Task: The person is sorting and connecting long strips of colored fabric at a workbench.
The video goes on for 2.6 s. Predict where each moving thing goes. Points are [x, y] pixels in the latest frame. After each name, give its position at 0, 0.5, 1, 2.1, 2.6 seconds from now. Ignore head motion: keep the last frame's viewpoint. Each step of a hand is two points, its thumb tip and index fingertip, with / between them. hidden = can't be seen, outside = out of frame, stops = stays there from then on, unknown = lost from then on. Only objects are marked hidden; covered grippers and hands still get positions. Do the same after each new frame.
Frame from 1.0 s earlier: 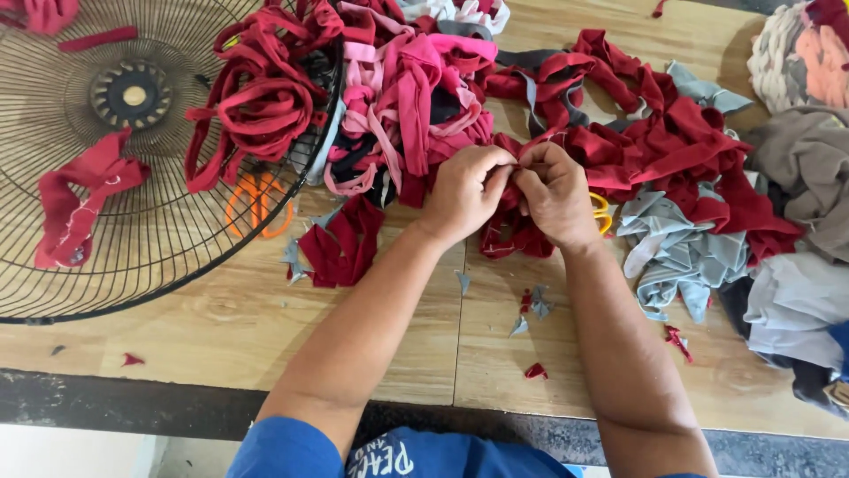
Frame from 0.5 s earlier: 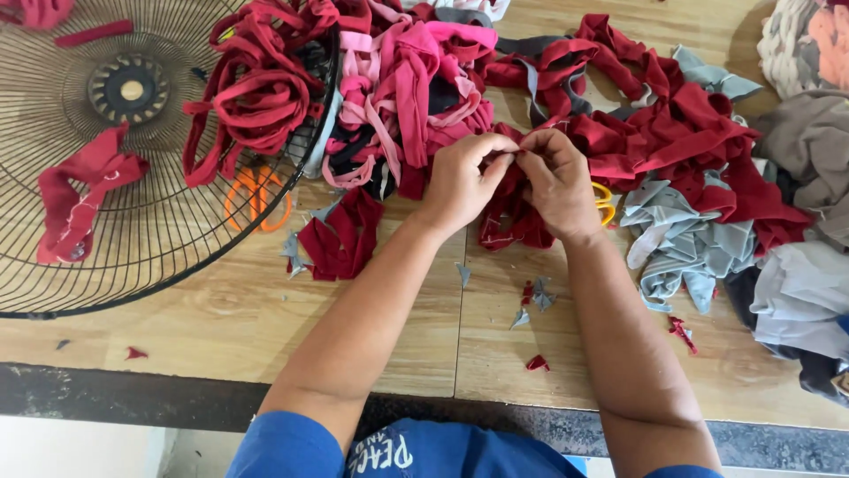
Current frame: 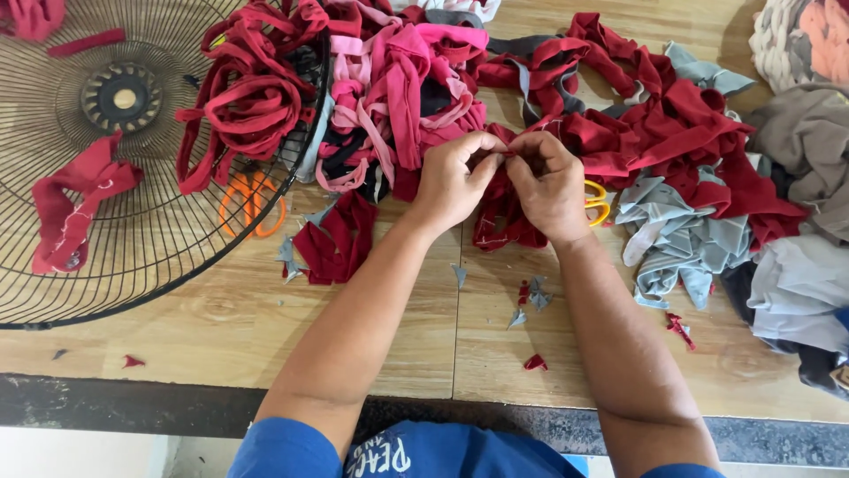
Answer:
left hand: [498, 161]/[508, 149] [501, 155]/[510, 147] [498, 165]/[504, 154] [505, 143]/[506, 136] [489, 145]/[494, 141]

